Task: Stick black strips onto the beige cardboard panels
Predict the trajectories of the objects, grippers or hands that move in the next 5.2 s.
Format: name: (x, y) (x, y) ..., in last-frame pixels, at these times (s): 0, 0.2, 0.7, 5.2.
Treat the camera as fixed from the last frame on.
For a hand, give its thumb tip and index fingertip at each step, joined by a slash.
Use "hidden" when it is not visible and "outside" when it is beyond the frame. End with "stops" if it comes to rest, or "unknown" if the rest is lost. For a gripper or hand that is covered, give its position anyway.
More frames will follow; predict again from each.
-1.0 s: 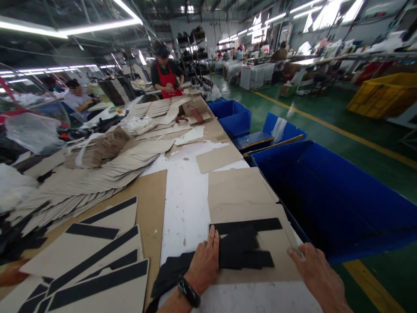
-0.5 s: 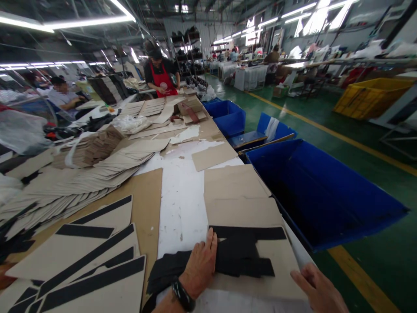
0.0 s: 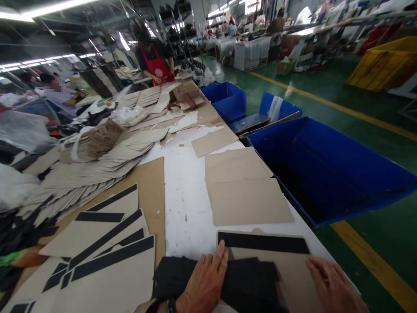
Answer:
bundle of black strips: (222, 283) (228, 277) (228, 277) hidden
beige cardboard panel: (280, 270) (282, 268) (281, 273) (141, 296)
black strip: (263, 243) (266, 243) (260, 242) (141, 265)

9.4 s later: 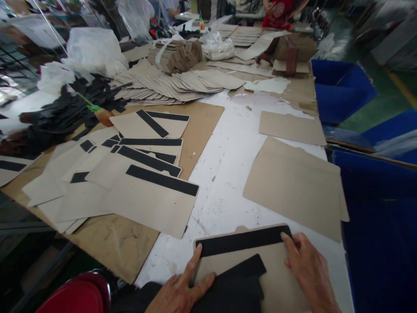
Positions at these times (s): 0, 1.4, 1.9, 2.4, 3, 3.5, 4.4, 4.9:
bundle of black strips: (218, 294) (208, 300) (217, 289) (207, 290) (204, 293) (203, 299) (200, 279) (181, 244)
beige cardboard panel: (261, 268) (261, 268) (261, 268) (261, 268) (261, 268) (261, 268) (260, 282) (245, 274)
black strip: (244, 240) (252, 240) (245, 239) (243, 237) (245, 237) (249, 240) (247, 235) (243, 238)
left hand: (184, 300)/(216, 275) outside/(214, 274) (180, 300)/(210, 264) outside/(202, 257) outside/(205, 259) outside/(205, 261) (181, 301)/(201, 260) (188, 266)/(187, 262)

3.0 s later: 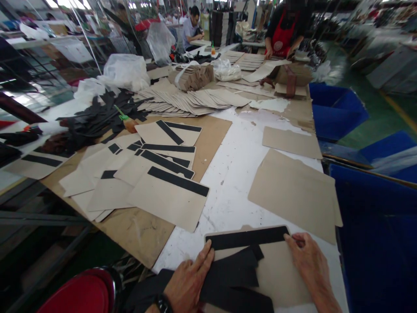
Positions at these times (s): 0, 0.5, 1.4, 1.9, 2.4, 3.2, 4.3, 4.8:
bundle of black strips: (212, 280) (211, 285) (209, 266) (194, 235) (176, 224) (221, 220) (198, 214) (209, 209)
beige cardboard panel: (264, 268) (264, 268) (261, 273) (247, 266) (234, 256) (173, 213) stops
black strip: (248, 237) (251, 240) (249, 236) (245, 238) (234, 235) (175, 193) stops
beige cardboard panel: (293, 194) (293, 194) (293, 194) (293, 194) (293, 194) hidden (284, 256) (284, 256)
black strip: hidden hidden hidden hidden hidden hidden (275, 258) (288, 273)
left hand: (189, 298)/(213, 251) (198, 303)/(212, 253) (193, 283)/(210, 250) (199, 255)/(199, 250) (186, 243)/(181, 240) (215, 237)/(222, 249) (210, 231)/(205, 230) (221, 222)/(217, 220)
right hand: (286, 235)/(292, 238) (286, 236)/(293, 241) (291, 235)/(291, 239) (283, 241)/(288, 253) (273, 231)/(268, 237) unknown

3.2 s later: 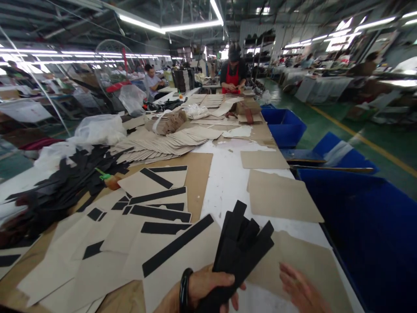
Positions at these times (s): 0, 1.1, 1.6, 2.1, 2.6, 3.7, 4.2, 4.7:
bundle of black strips: (235, 256) (212, 258) (220, 248) (249, 277) (257, 254) (254, 253) (254, 252) (259, 258)
black strip: hidden (293, 277) (307, 287) (298, 240) (294, 242) (293, 240) (286, 236) (293, 242)
left hand: (234, 276)/(244, 288) (228, 272)/(222, 274) (235, 258)/(230, 258) (247, 268)/(250, 260) (254, 245)/(257, 235) (240, 243)/(256, 233) (238, 241)/(255, 233) (241, 246)/(256, 235)

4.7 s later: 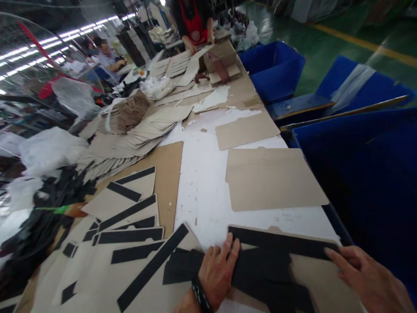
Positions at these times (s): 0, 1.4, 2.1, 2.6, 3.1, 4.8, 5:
bundle of black strips: (241, 274) (233, 272) (236, 273) (237, 268) (232, 270) (215, 251) (126, 269)
beige cardboard panel: (300, 271) (300, 271) (300, 271) (300, 271) (300, 271) (258, 254) (208, 256)
black strip: (283, 243) (275, 239) (278, 237) (277, 236) (277, 233) (271, 243) (221, 227)
left hand: (219, 261)/(238, 241) (219, 256)/(238, 239) (220, 261)/(238, 238) (216, 257)/(237, 236) (219, 262)/(238, 237) (223, 271)/(220, 272) (137, 288)/(142, 276)

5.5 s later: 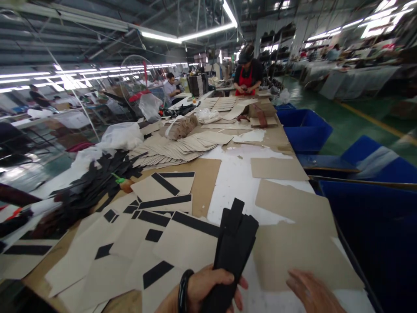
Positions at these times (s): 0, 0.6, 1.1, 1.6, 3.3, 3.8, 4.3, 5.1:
bundle of black strips: (231, 252) (238, 265) (242, 270) (276, 280) (281, 278) (271, 271) stops
black strip: hidden (280, 271) (308, 265) (293, 246) (294, 251) (302, 245) (298, 247) (290, 241)
left hand: (231, 280)/(245, 290) (245, 300)/(248, 294) (224, 279)/(234, 265) (276, 266)/(278, 268) (276, 268)/(277, 260) (264, 262)/(267, 244) (263, 274)/(267, 246) (261, 277)/(266, 243)
right hand: (293, 287)/(288, 279) (311, 260)/(317, 274) (321, 255)/(317, 251) (319, 244)/(314, 235) (329, 265)/(322, 254) unknown

